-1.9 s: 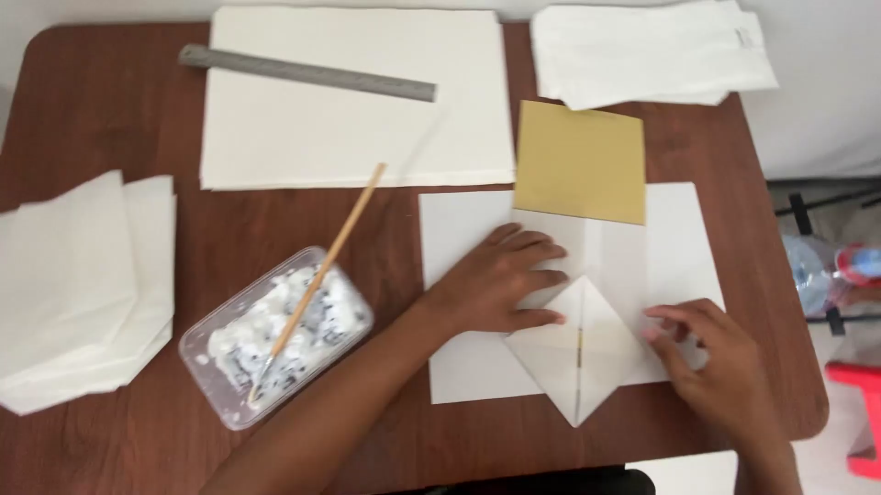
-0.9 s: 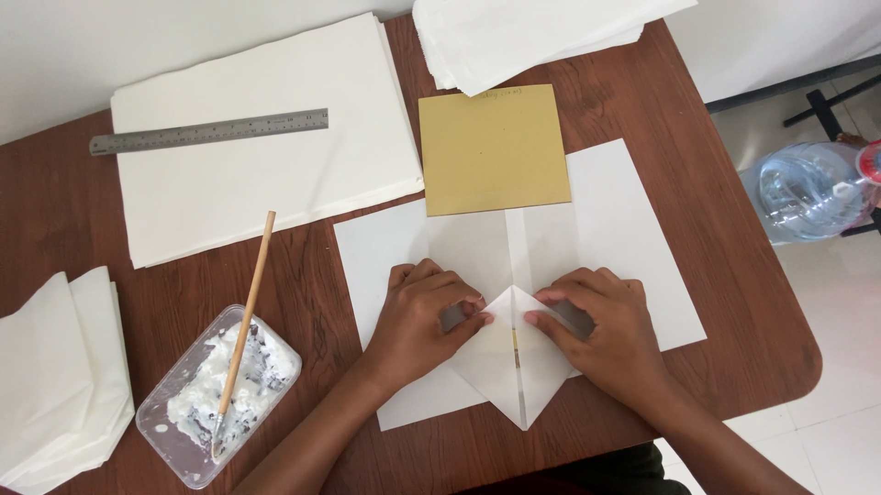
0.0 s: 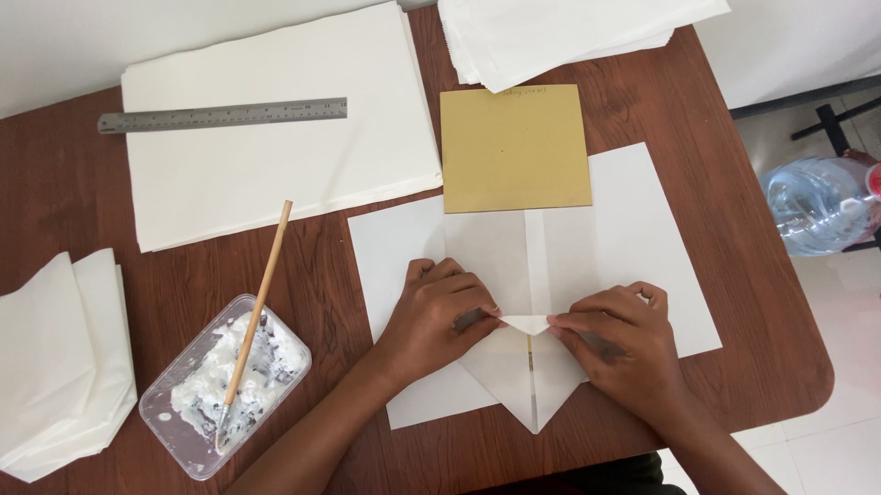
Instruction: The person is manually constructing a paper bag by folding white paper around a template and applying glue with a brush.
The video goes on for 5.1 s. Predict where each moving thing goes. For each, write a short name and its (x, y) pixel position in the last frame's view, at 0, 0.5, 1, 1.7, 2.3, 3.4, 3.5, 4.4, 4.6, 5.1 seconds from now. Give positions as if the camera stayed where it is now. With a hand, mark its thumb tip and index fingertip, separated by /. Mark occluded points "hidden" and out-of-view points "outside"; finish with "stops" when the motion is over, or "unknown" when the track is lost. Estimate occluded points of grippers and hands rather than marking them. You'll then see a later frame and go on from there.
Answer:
left hand: (500, 317)/(490, 319) (498, 336)/(492, 324) (495, 332)/(491, 325) (493, 336)/(489, 324) (493, 337)/(487, 325) (502, 427)/(507, 344) (503, 429)/(507, 345) (511, 448)/(519, 362) (512, 449)/(518, 364) (504, 452)/(514, 369)
right hand: (556, 322)/(554, 322) (539, 329)/(548, 353) (535, 340)/(542, 369) (541, 342)/(536, 364) (545, 359)/(531, 363) (564, 384)/(559, 336) (564, 384)/(558, 336) (544, 405)/(565, 328) (561, 385)/(567, 328) (524, 443)/(520, 394)

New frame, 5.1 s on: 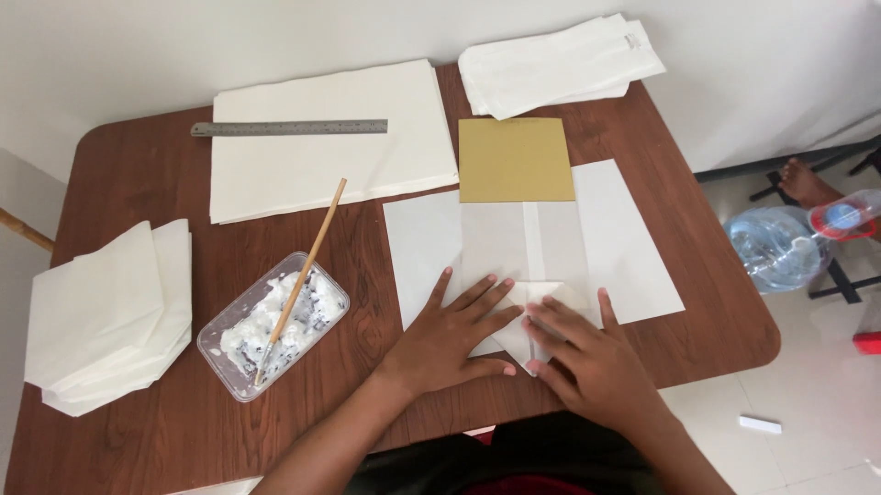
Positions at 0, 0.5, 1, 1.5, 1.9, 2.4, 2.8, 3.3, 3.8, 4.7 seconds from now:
wooden glue brush: (300, 281) (300, 281) (300, 281) (300, 281) (344, 269) (484, 271) (426, 324) (382, 309) (345, 298) (387, 307)
clear plastic glue tub: (273, 326) (273, 326) (273, 326) (298, 325) (318, 337) (314, 338) (307, 337) (307, 337) (305, 339) (300, 340)
partly folded white paper bag: (526, 281) (533, 258) stops
left hand: (513, 372)/(520, 309) (471, 365)/(471, 328) (276, 438)/(202, 406) (310, 378)/(193, 348) (316, 383)/(250, 378) (315, 380)/(245, 373) (311, 383)/(231, 380) (305, 383)/(237, 378) (303, 388)/(239, 380) (303, 387)/(231, 378)
right hand: (530, 364)/(526, 324) (580, 355)/(571, 304) (443, 227)/(430, 232) (358, 235)/(346, 244) (356, 222)/(347, 243) (552, 245)/(571, 259) (505, 303)/(488, 301) (429, 279)/(421, 290) (386, 260)/(391, 273) (445, 258)/(429, 278)

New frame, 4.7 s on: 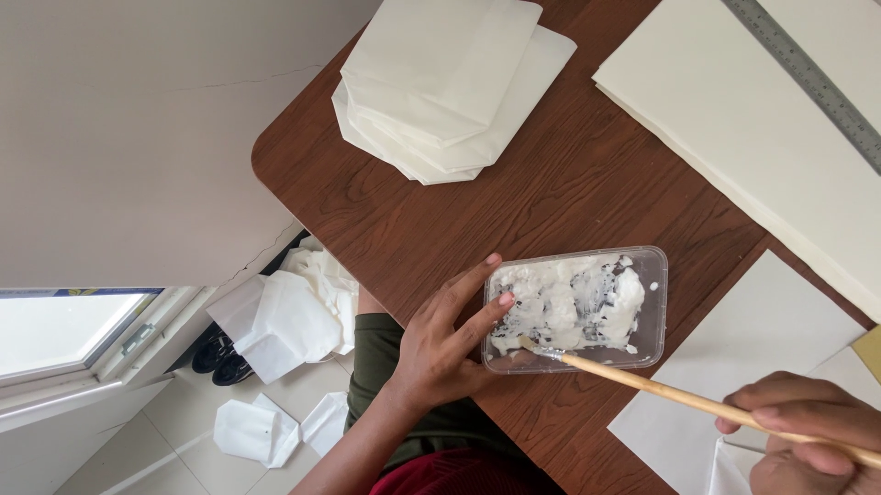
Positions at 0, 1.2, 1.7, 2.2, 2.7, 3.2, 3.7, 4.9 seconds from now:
wooden glue brush: (702, 403) outside outside outside outside outside outside outside
clear plastic glue tub: (574, 311) (583, 294) stops
partly folded white paper bag: (837, 377) (837, 377) (837, 377) outside outside outside outside outside
left hand: (533, 350)/(509, 295) (560, 389)/(523, 285) outside outside outside outside outside (739, 461)/outside
right hand: (815, 427)/(767, 417) outside unknown

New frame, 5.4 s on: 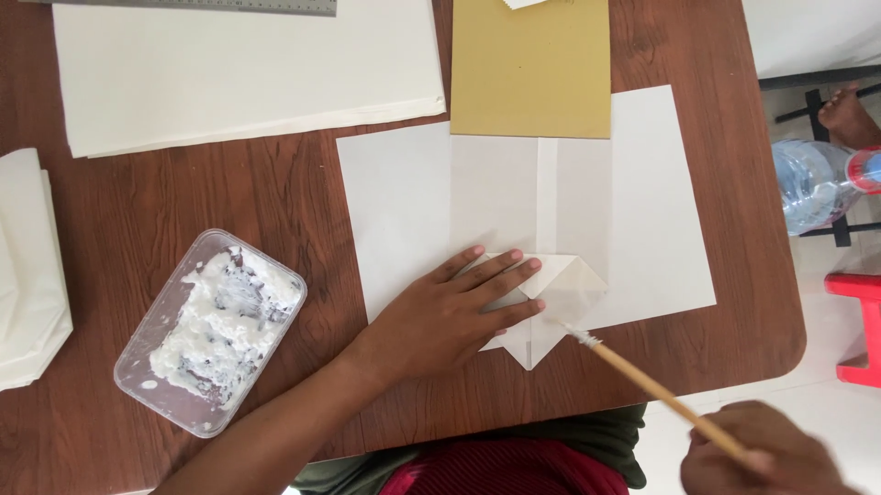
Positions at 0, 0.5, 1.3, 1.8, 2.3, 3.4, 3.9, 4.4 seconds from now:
wooden glue brush: (674, 404) (713, 414) (715, 419) (630, 432) (706, 427) (708, 431) (676, 392) (419, 283)
partly folded white paper bag: (531, 243) (536, 247) (534, 251) (530, 248) (526, 249) (532, 268) (529, 260) (501, 168)
left hand: (490, 318)/(539, 301) (498, 322)/(541, 304) (500, 325)/(541, 305) (500, 325)/(540, 303) (496, 325)/(539, 304) (485, 333)/(545, 312) (489, 335)/(540, 302) (544, 353)/(554, 280)
right hand: (738, 449)/(756, 483) (765, 401)/(793, 436) (805, 449)/(752, 431) (685, 476)/(687, 473) (791, 478)/(756, 467) (770, 475)/(737, 442) (780, 407)/(763, 445) (486, 303)/(457, 235)

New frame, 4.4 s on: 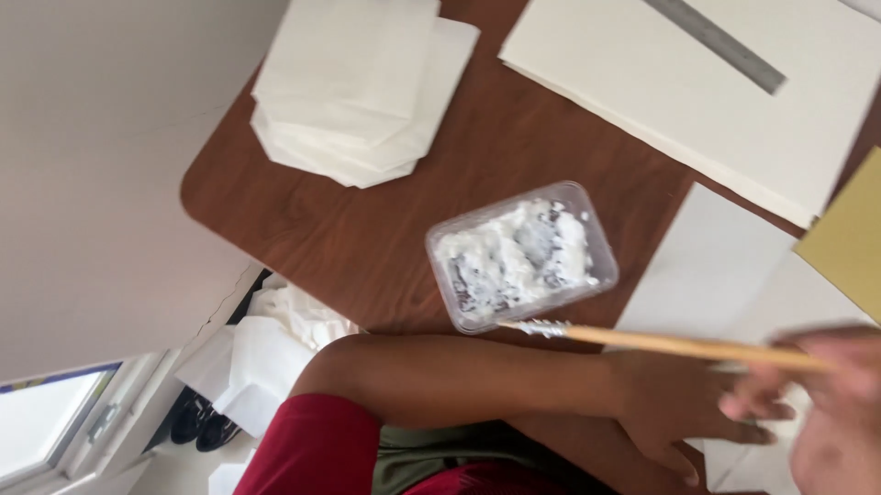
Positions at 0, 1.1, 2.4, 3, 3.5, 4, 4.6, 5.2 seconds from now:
wooden glue brush: (688, 348) (568, 208) stops
partly folded white paper bag: (812, 309) (793, 392) (826, 405) (825, 408) (831, 410) (842, 406) (837, 404) (844, 406)
left hand: (696, 481)/(782, 434) (692, 445)/(746, 419) (749, 443)/(747, 455) (742, 465)/(740, 461) (772, 482)/(741, 480) (777, 460)/(782, 455) (769, 441)/(758, 438) (766, 425)/(749, 431)
right hand: (809, 425)/(819, 351) outside outside outside outside (791, 492)/outside (793, 494)/outside outside

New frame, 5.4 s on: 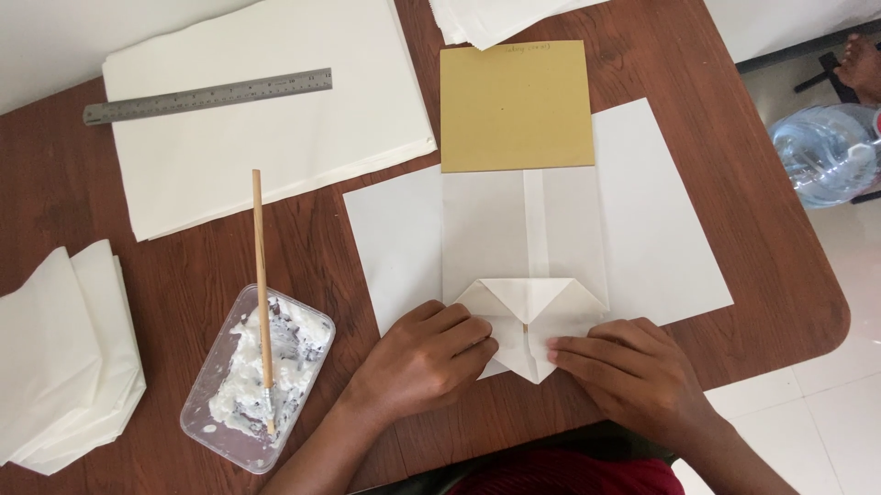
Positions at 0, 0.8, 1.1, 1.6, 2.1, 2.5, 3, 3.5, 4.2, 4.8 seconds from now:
left hand: (485, 334)/(482, 347) (492, 337)/(478, 349) (507, 355)/(506, 344) (521, 338)/(508, 337) (521, 324)/(511, 326) (519, 318)/(508, 323) (520, 312)/(503, 321) (521, 306)/(501, 318) (521, 305)/(505, 309) (523, 312)/(518, 272)
right hand: (567, 357)/(556, 354) (558, 361)/(553, 365) (556, 358)/(561, 361) (562, 340)/(561, 331) (557, 331)/(564, 323) (546, 313)/(554, 311) (544, 309)/(555, 308) (542, 306)/(553, 308) (545, 325)/(565, 283) (538, 323)/(570, 266)

